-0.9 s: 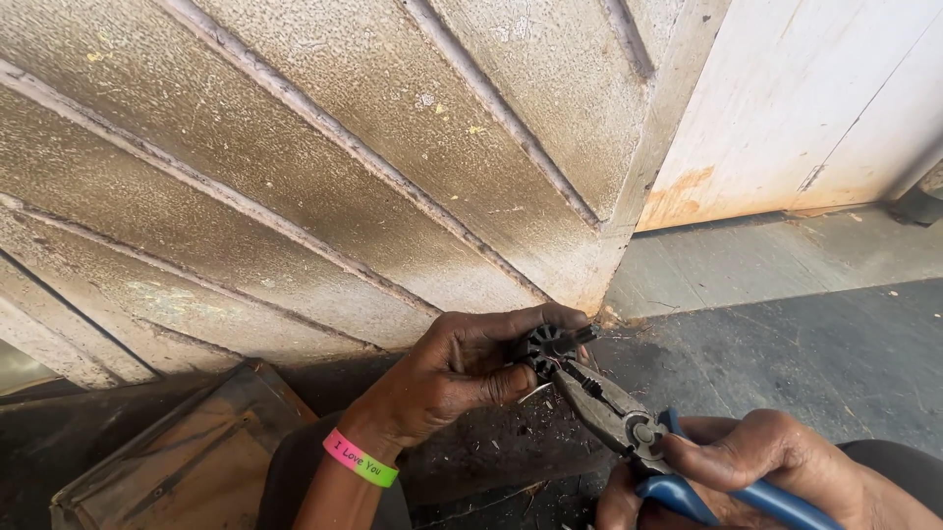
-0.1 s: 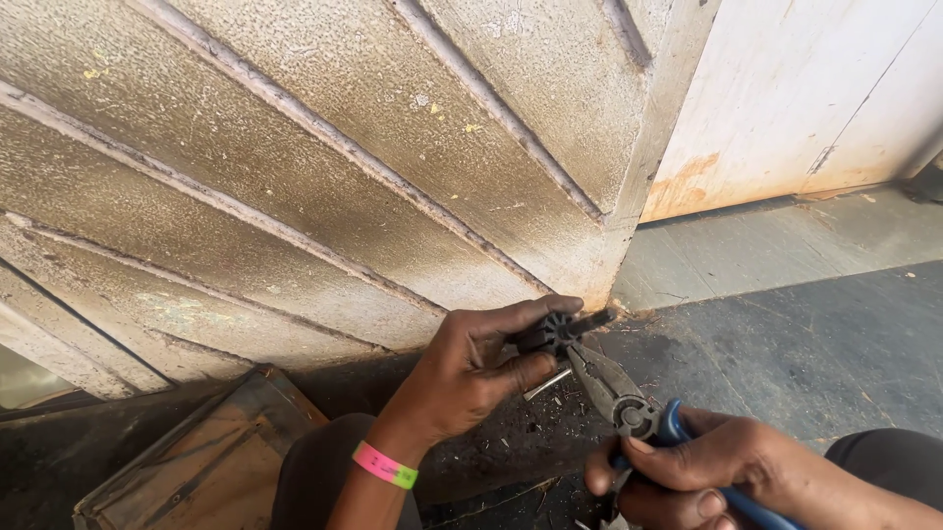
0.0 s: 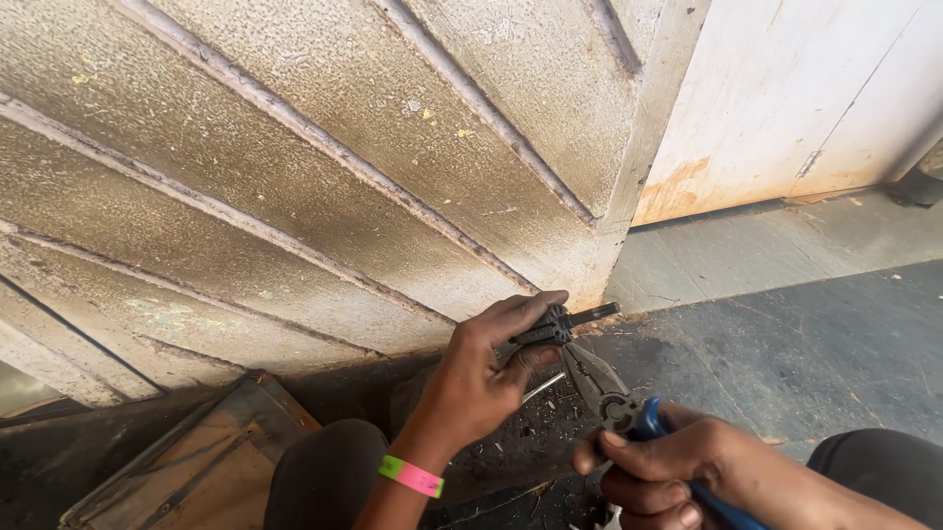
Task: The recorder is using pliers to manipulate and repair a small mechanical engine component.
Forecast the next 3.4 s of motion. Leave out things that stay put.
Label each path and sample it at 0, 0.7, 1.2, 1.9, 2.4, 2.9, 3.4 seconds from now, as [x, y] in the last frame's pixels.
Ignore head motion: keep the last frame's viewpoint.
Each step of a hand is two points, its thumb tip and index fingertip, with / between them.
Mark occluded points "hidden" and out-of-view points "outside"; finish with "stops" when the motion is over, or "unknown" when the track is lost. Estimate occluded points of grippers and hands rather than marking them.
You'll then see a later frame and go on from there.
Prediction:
blue-handled pliers: [628, 417] [604, 422] [629, 405] [684, 339] [663, 363] [640, 391] [624, 441]
small black motor armature: [553, 325] [527, 335] [526, 324] [534, 323] [530, 324] [476, 338] [558, 321]
thin copper wire strand: hidden hidden hidden [587, 285] [578, 298] [493, 291] [544, 414]
left hand: [557, 367]/[564, 309] [535, 336]/[518, 328] [545, 343]/[540, 318] [512, 326]/[514, 310] [535, 347]/[517, 313] [486, 343]/[477, 349] [573, 354]/[566, 295]
right hand: [619, 449]/[589, 473] [588, 445]/[571, 463] [616, 426]/[600, 441] [651, 325]/[628, 342] [625, 356]/[613, 369] [605, 426]/[601, 417] [635, 426]/[629, 416]

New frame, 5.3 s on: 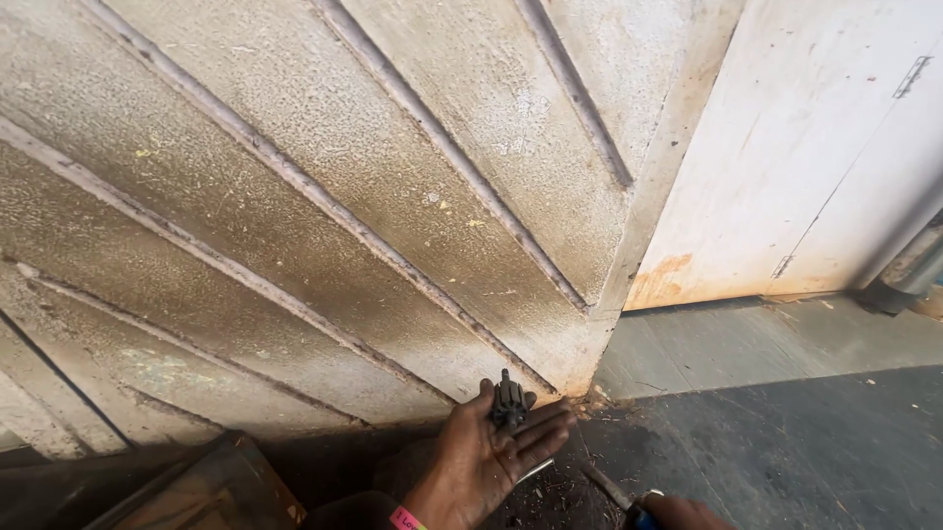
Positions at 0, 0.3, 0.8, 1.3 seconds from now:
blue-handled pliers: [631, 509] [651, 511] [675, 444] [675, 450]
right hand: [634, 523]/[637, 502] [653, 516]/[658, 503] [668, 457]/[672, 456] [659, 458]/[661, 461]

